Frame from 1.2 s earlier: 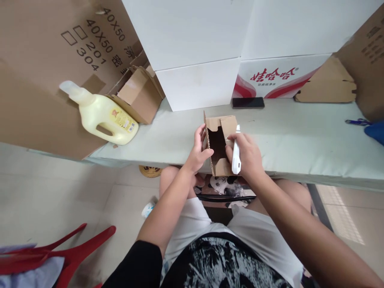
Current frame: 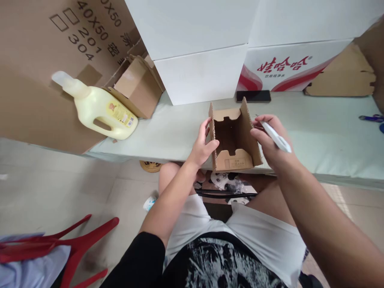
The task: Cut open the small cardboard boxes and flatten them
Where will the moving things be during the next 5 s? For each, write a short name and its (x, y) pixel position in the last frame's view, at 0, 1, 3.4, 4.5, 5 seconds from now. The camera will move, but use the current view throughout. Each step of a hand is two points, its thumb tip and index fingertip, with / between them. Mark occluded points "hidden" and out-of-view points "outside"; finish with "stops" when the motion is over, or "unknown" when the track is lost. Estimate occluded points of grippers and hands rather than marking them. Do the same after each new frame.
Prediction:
small brown cardboard box: (233, 140) (205, 139) (235, 153) (249, 190) (233, 178)
white utility knife: (274, 135) (261, 142) (266, 138) stops
left hand: (221, 140)/(212, 118) (178, 147)/(172, 141) unknown
right hand: (253, 131)/(257, 123) (258, 150)/(256, 140) (259, 177)/(263, 170) unknown

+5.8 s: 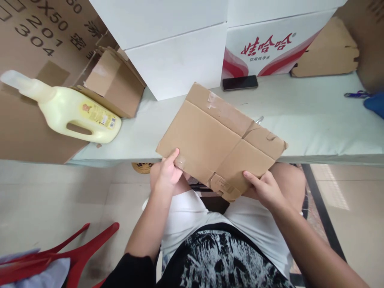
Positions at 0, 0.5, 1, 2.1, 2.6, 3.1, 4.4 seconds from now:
small brown cardboard box: (219, 142) (326, 113) hidden hidden (334, 45) stops
small brown cardboard box: (114, 84) (114, 84) (114, 84) (114, 84) (120, 87) (142, 112) (206, 124)
left hand: (175, 147)/(176, 144) (208, 128)/(209, 127) (203, 143)/(203, 145) (137, 113)/(136, 112) (112, 97)/(108, 85) (143, 100)/(141, 99) (176, 133)/(171, 137)
right hand: (243, 171)/(241, 164) (287, 177)/(281, 169) unknown

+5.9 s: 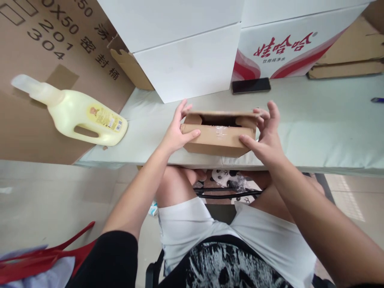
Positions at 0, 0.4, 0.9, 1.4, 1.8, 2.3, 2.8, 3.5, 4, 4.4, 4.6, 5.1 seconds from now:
small brown cardboard box: (219, 134) (221, 140) (224, 147) (226, 146) (219, 134) (233, 159) (232, 154) (239, 156) stops
white utility knife: (268, 137) (268, 137) (268, 137) (268, 137) (268, 137) (268, 137) (268, 137) (268, 137) (264, 141) (360, 128) (317, 150) (273, 152)
left hand: (200, 134)/(188, 101) (191, 125)/(196, 129) (195, 136)/(199, 131) (218, 161)/(219, 128) (212, 149)/(202, 120) (210, 163)/(231, 166) (219, 173)/(230, 185) (227, 143)/(234, 130) (224, 142)/(234, 130) (234, 145)/(230, 124) (235, 147)/(231, 125) (236, 147)/(231, 130)

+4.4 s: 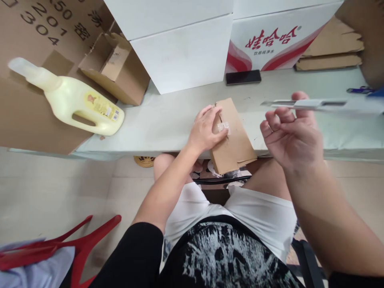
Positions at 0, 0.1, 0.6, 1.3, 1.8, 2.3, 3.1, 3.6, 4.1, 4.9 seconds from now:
white utility knife: (321, 104) (287, 121) (257, 129) (261, 130) (258, 132) (255, 133) (253, 134) (253, 135) (251, 136) (250, 136)
left hand: (225, 130)/(222, 110) (227, 132)/(223, 112) (227, 131)/(223, 116) (226, 132)/(223, 119) stops
right hand: (274, 120)/(285, 102) (268, 115)/(272, 113) (244, 119)/(235, 112) (239, 121)/(236, 122) (237, 126)/(234, 125) (234, 127)/(231, 127) (233, 128)/(230, 129) (234, 129)/(232, 130) (233, 131)/(230, 130) (232, 133)/(229, 132)

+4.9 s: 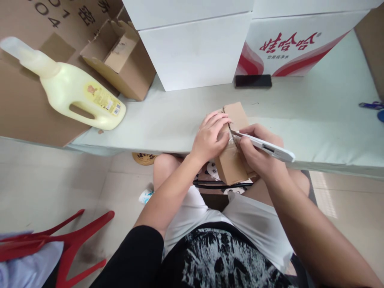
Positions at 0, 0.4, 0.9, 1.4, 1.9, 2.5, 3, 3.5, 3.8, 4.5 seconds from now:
white utility knife: (264, 146) (266, 145) (270, 148) (270, 149) (274, 148) (273, 149) (272, 148) (274, 148) (275, 149) (277, 150)
right hand: (242, 140)/(239, 138) (243, 141)/(241, 140) (244, 143)/(243, 144) (244, 143)/(242, 144) (246, 142)/(243, 145) (246, 144)/(244, 145) (245, 143)/(243, 146) (246, 144)/(245, 147) (248, 144)/(246, 147) (249, 147)/(248, 149)

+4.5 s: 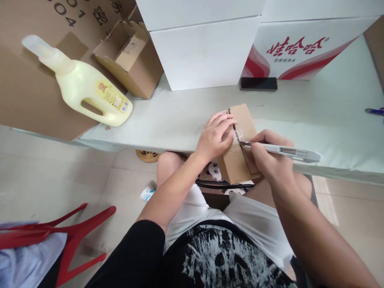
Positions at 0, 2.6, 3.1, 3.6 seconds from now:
small brown cardboard box: (239, 144) hidden (227, 133) (231, 139)
white utility knife: (282, 150) (277, 133) (289, 130) (289, 130)
right hand: (254, 147)/(253, 149) (276, 136)/(277, 124) (256, 168)/(251, 147) (248, 162)/(256, 150)

